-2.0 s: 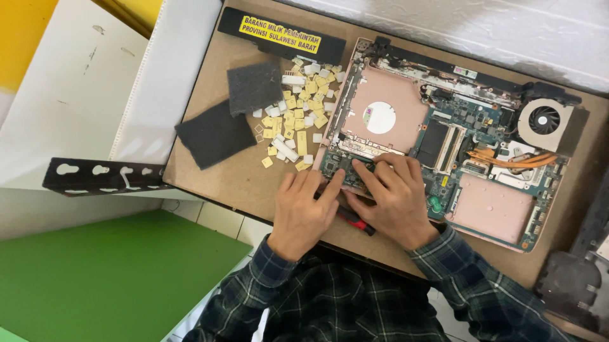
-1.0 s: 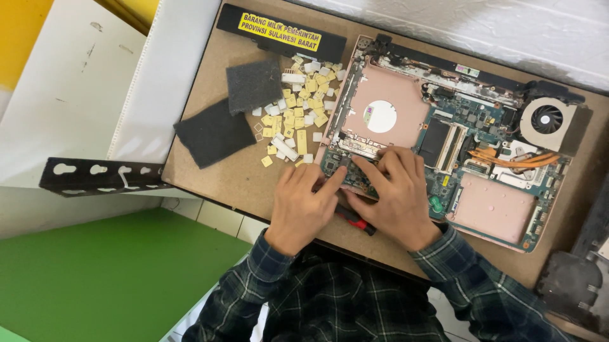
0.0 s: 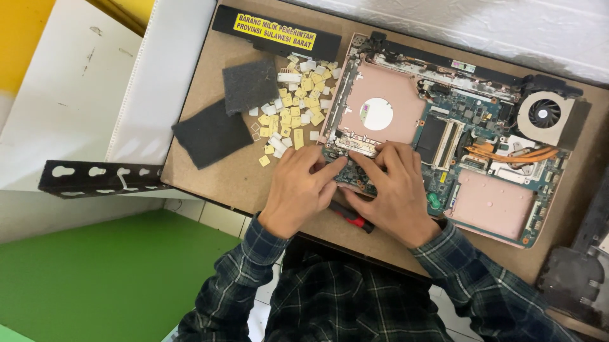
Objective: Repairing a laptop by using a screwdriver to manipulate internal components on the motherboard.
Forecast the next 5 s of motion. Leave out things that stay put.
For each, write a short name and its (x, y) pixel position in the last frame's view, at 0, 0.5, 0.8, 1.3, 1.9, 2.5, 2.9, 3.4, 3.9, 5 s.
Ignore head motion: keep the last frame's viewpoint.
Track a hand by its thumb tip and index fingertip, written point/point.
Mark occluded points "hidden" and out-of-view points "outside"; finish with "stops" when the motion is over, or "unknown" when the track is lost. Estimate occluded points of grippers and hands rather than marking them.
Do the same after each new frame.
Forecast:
left hand: (330, 175)/(343, 163) (327, 172)/(345, 161) (326, 173)/(345, 162) (327, 173)/(341, 165) (333, 173)/(341, 161) (332, 173)/(342, 163) (331, 160)/(342, 150) (338, 150)/(347, 155) (340, 148)/(346, 152) (346, 151)/(348, 131)
right hand: (349, 186)/(354, 156) (347, 186)/(353, 156) (348, 187)/(352, 155) (345, 186)/(351, 156) (345, 185)/(347, 170) stops

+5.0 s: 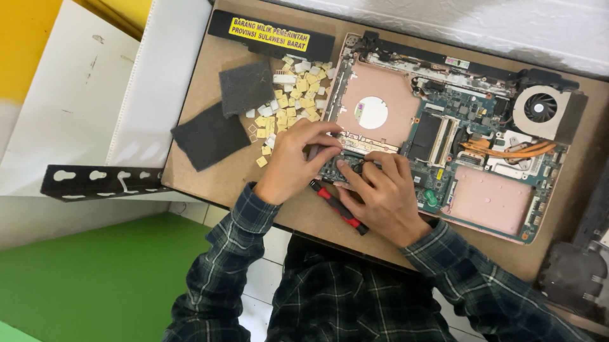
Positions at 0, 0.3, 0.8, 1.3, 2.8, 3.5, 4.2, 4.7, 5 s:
red and black screwdriver: (336, 204) (336, 204) (336, 204) (336, 204) (270, 216) (262, 251) (266, 248) (224, 195) (216, 150)
left hand: (340, 149)/(342, 130) (344, 151)/(346, 132) (351, 145)/(365, 138) (304, 192)/(316, 164) (279, 214)/(276, 206) (270, 251)/(253, 252) (276, 248)/(260, 249) (210, 198)/(196, 199) (193, 150)/(190, 148)
right hand: (341, 182)/(341, 165) (341, 183)/(341, 166) (342, 181)/(349, 175) (342, 183)/(342, 165) (340, 185)/(340, 169) stops

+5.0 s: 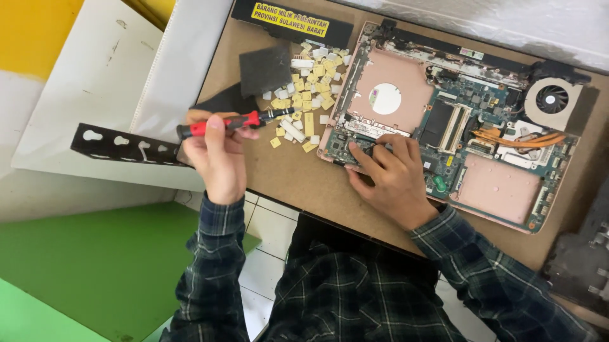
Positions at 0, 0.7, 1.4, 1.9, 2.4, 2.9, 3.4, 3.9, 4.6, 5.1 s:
red and black screwdriver: (238, 122) (289, 114) (296, 152) (306, 158) (300, 160) (300, 167) (275, 172) (269, 192) (267, 197) (256, 189)
left hand: (216, 119)/(213, 118) (263, 102)/(276, 105) (300, 147)/(298, 141) (312, 155)/(309, 149) (306, 155)/(307, 152) (307, 164)/(306, 158) (288, 168)/(286, 164) (279, 189)/(276, 186) (279, 194)/(276, 191) (261, 184)/(260, 180)
right hand: (351, 166)/(353, 148) (351, 165)/(354, 148) (347, 172)/(352, 148) (345, 178)/(351, 148) (346, 173)/(351, 150) (341, 178)/(352, 149) stops

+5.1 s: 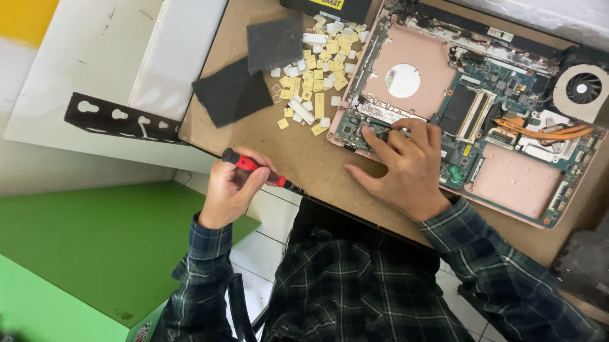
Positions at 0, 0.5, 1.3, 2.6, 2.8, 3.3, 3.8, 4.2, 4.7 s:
red and black screwdriver: (263, 173) (262, 177) (276, 193) (268, 187) (259, 178) (266, 174) (277, 189) (262, 172) (259, 172)
left hand: (268, 168)/(267, 164) (268, 175)/(266, 168) (294, 198)/(289, 189) (285, 188)/(279, 179) (265, 173)/(266, 171) (261, 163)/(262, 162) (297, 190)/(290, 183) (264, 163)/(265, 163) (255, 162)/(257, 161)

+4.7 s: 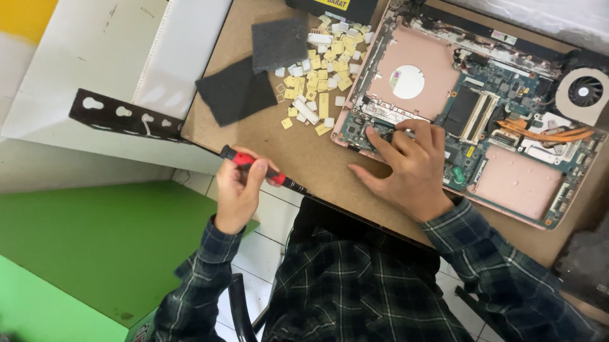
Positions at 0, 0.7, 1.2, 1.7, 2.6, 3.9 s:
red and black screwdriver: (265, 171) (270, 177) (279, 175) (278, 165) (326, 180) (309, 168)
left hand: (261, 161)/(262, 161) (272, 171)/(271, 169) (274, 164)/(276, 164) (273, 155)/(274, 153) (340, 195)/(343, 187) (326, 168)/(322, 162)
right hand: (358, 162)/(369, 134) (358, 162)/(369, 135) (357, 160)/(369, 133) (360, 164)/(370, 134) (360, 163)/(372, 134) (365, 150)/(372, 133)

